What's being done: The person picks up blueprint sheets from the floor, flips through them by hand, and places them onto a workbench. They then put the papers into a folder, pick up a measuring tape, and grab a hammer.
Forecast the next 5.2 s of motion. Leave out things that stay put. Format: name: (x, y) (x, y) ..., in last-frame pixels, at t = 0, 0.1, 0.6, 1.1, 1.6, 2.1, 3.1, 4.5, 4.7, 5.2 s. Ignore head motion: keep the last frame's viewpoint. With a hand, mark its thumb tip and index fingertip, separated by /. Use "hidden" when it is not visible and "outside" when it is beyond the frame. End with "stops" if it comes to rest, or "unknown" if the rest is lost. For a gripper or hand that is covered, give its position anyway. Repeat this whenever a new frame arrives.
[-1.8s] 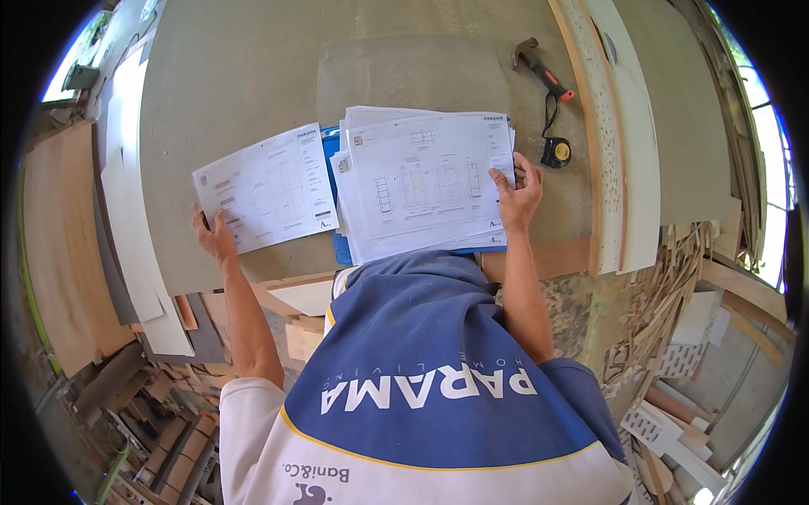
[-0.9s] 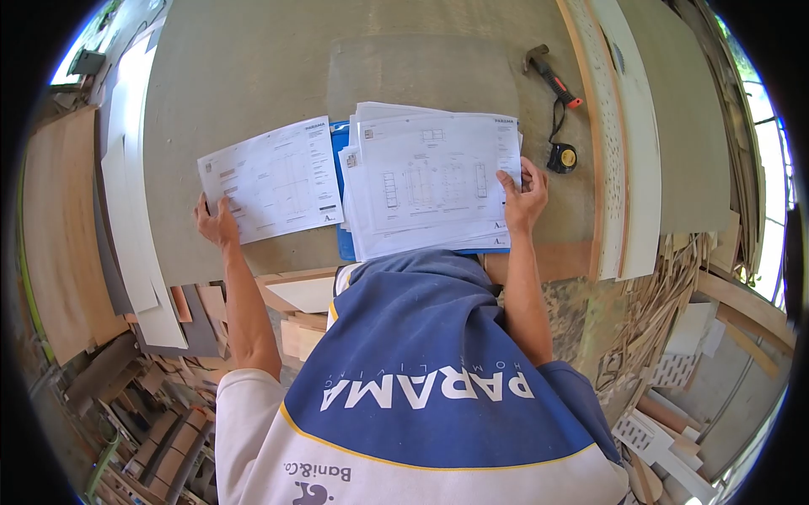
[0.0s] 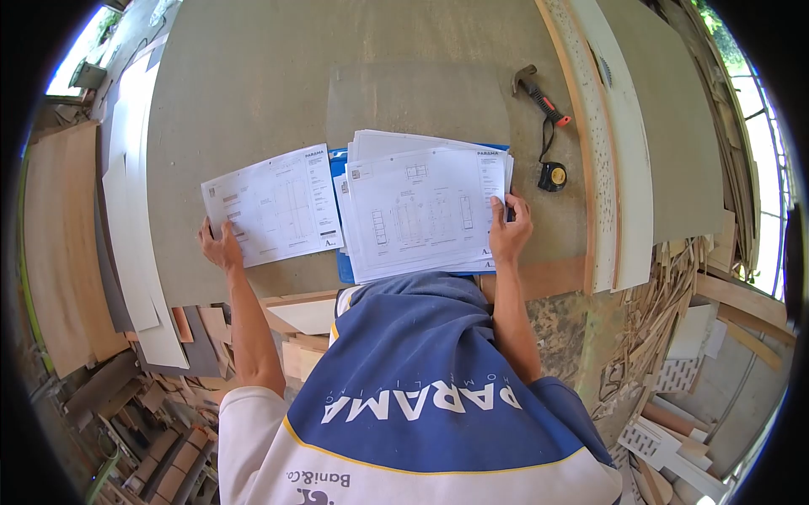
blueprint sheet with brown details: (274, 206) (274, 205) (275, 206) (274, 205) (275, 205) (274, 204) hidden (270, 207) (261, 213) (247, 232)
blueprint sheet with cabinet drawings: (426, 208) (426, 208) (441, 196) (436, 203) (436, 194) (430, 197) hidden (441, 204) stops
right hand: (495, 198)/(504, 198) (497, 198)/(506, 198) (519, 195)/(518, 195) stops

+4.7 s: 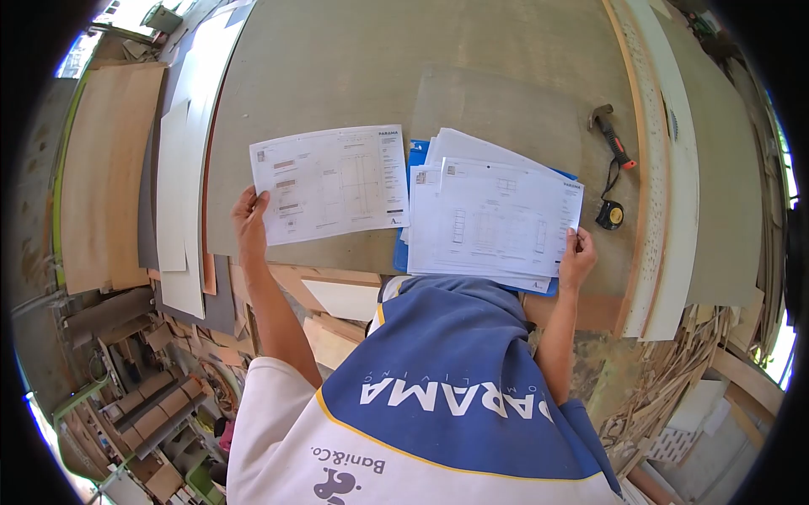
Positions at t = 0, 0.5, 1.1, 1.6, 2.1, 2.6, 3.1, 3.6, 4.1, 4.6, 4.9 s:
blueprint sheet with brown details: (331, 183) (323, 193) (416, 217) (453, 237) (461, 236) (465, 235) (467, 235) (468, 234) (468, 233) (470, 233) (518, 202)
blueprint sheet with small square diagrams: hidden hidden hidden hidden hidden hidden hidden hidden hidden (446, 306) (432, 255)
blueprint sheet with cabinet drawings: (506, 217) (502, 220) (572, 219) (572, 219) (572, 219) (572, 219) hidden hidden hidden hidden hidden
left hand: (266, 193)/(267, 185) (258, 224)/(257, 212) (337, 218)/(341, 206) (364, 221)/(365, 213) (371, 216)/(371, 209) (374, 214)/(375, 207) (377, 213)/(378, 207) (378, 210)/(380, 208) (379, 210)/(380, 210) (371, 208)/(379, 205) (371, 208)/(381, 208)
right hand: (572, 229)/(571, 230) (568, 234)/(581, 229) (510, 225)/(512, 203) (533, 247)/(529, 242) (547, 250)/(547, 244) (552, 250)/(550, 246) (555, 248)/(551, 247) (557, 247)/(553, 248) (555, 247)/(550, 248) (560, 245)/(559, 247) (593, 246)/(589, 247)

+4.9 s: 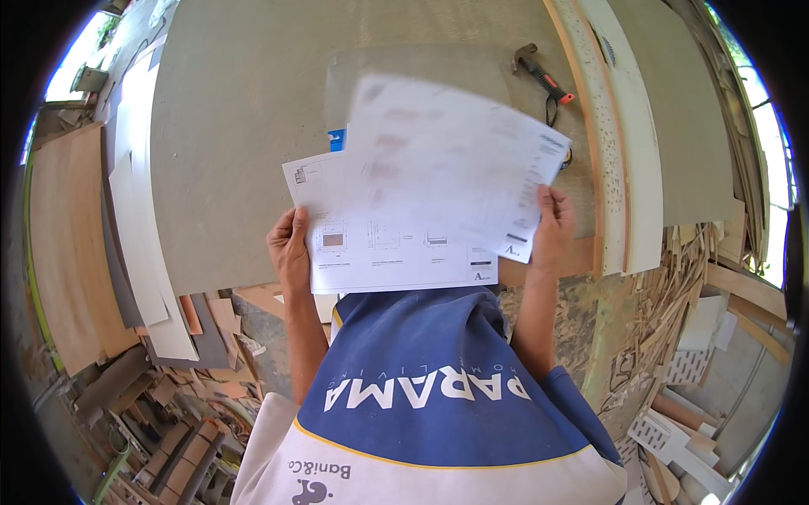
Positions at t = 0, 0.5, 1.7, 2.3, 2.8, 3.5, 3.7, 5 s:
blueprint sheet with brown details: (449, 164) (488, 136) (476, 132) (473, 133) (472, 135) (469, 135) (466, 137) (457, 142)
blueprint sheet with small square diagrams: (373, 240) (391, 222) (407, 219) (405, 220) (404, 219) (405, 221) (404, 224) (402, 231)
left hand: (300, 210)/(311, 208) (302, 212)/(313, 211) (319, 205)/(329, 206) stops
right hand: (540, 189)/(537, 191) (567, 190)/(562, 189) (559, 184)/(554, 182) (558, 185)/(552, 182) (557, 185)/(552, 183) (557, 186)/(551, 182) (555, 185)/(549, 182) (550, 180)/(543, 179)

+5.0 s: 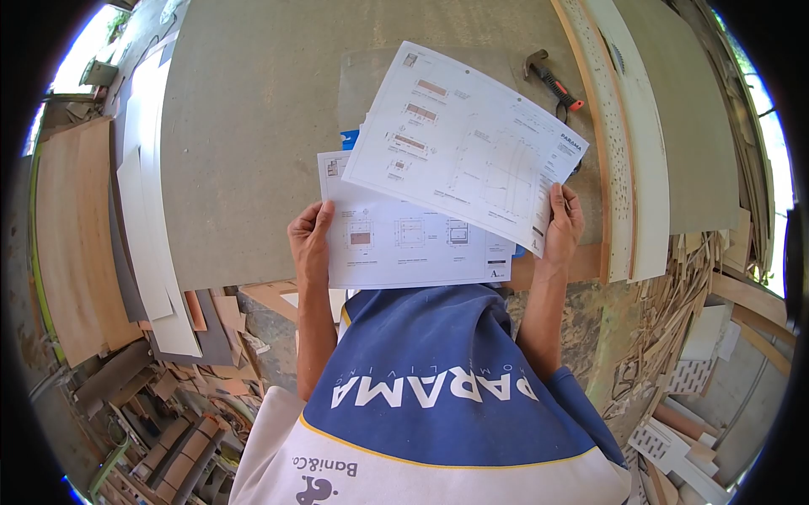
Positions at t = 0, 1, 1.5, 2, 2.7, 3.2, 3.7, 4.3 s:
blueprint sheet with brown details: (468, 145) (444, 171) (420, 215) (419, 217) (390, 222) (314, 207) (286, 208) (262, 197)
blueprint sheet with small square diagrams: (411, 234) (415, 265) hidden hidden hidden (386, 232) (352, 226) (332, 203)
blueprint sheet with cabinet drawings: hidden hidden (478, 140) (478, 140) (478, 140) (478, 140) (447, 191) (446, 191)
left hand: (329, 203)/(339, 204) (324, 203)/(335, 202) (315, 206)/(328, 206) (315, 207)/(329, 206) (287, 214)/(312, 208) (260, 242)/(258, 230) (239, 237)/(238, 230) (220, 241)/(216, 231)
right hand: (560, 186)/(552, 185) (540, 189)/(534, 185) (512, 200)/(509, 197) (511, 202)/(507, 200) (461, 203)/(458, 202) (460, 195)/(464, 186) (501, 208)/(528, 197) (502, 209)/(525, 200)

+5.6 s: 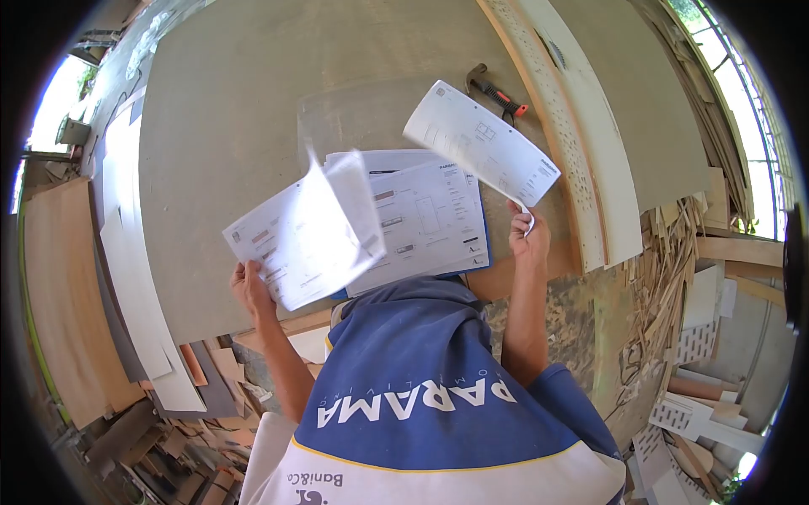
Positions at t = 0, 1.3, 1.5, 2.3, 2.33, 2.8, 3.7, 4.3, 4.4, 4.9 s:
blueprint sheet with cabinet drawings: (483, 143) (401, 213) (402, 212) (400, 225) (400, 225) (402, 222) (282, 245) (237, 276) (237, 281) (242, 282)
blue folder with papers: (417, 221) (417, 221) (417, 221) (417, 221) (417, 221) (392, 207) (273, 238) (231, 272) (228, 280) (234, 282)
left hand: (255, 262)/(259, 258) (351, 225)/(326, 208) (339, 204)/(318, 176) (361, 196)/(354, 182) (360, 196)/(354, 181) (329, 209)/(293, 188) (202, 233)/(184, 232) (190, 302)/(174, 299) (195, 307)/(175, 310) (200, 318)/(184, 323)
right hand: (527, 203)/(521, 199) (452, 215)/(480, 191) (455, 206)/(483, 179) (432, 191)/(440, 167) (433, 191)/(440, 166) (468, 224)/(485, 205) (340, 238)/(341, 213) (332, 222)/(328, 210) (374, 200)/(372, 192) (498, 162)/(523, 143)

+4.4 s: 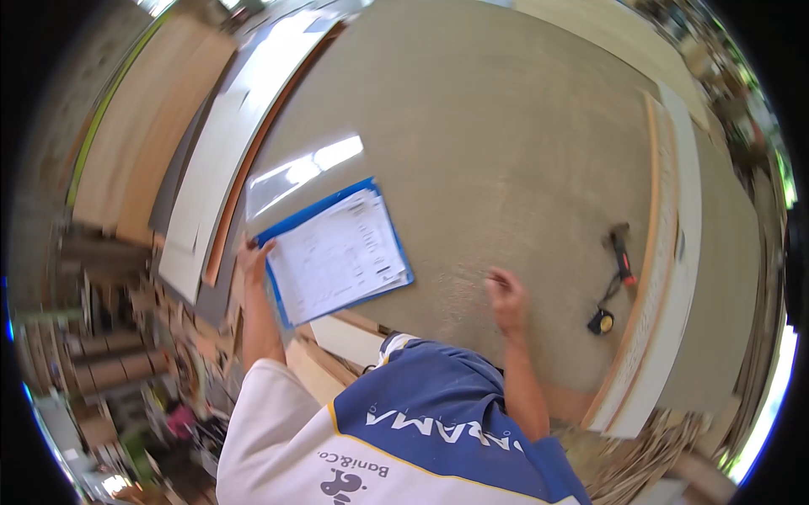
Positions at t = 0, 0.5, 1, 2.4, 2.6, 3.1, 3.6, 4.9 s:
blueprint sheet with cabinet drawings: (335, 256) (336, 259) (320, 234) stops
blue folder with papers: (331, 252) (333, 254) (315, 230) stops
black and yellow tape measure: (600, 322) (597, 318) (558, 334) (446, 453) (424, 456) (405, 469) (424, 474) (637, 448)
left hand: (275, 241)/(253, 228) (269, 252)/(251, 243) (259, 241)/(241, 246) (452, 462)/(450, 446) (430, 459)/(430, 447) (407, 470)/(406, 456) (428, 478)/(425, 466) (636, 377)/(635, 371)
right hand: (491, 282)/(492, 273) (588, 310)/(614, 308) (568, 324)/(565, 319) (458, 447)/(450, 440) (427, 460)/(429, 441) (402, 478)/(410, 462) (422, 478)/(433, 466) (634, 446)/(642, 437)

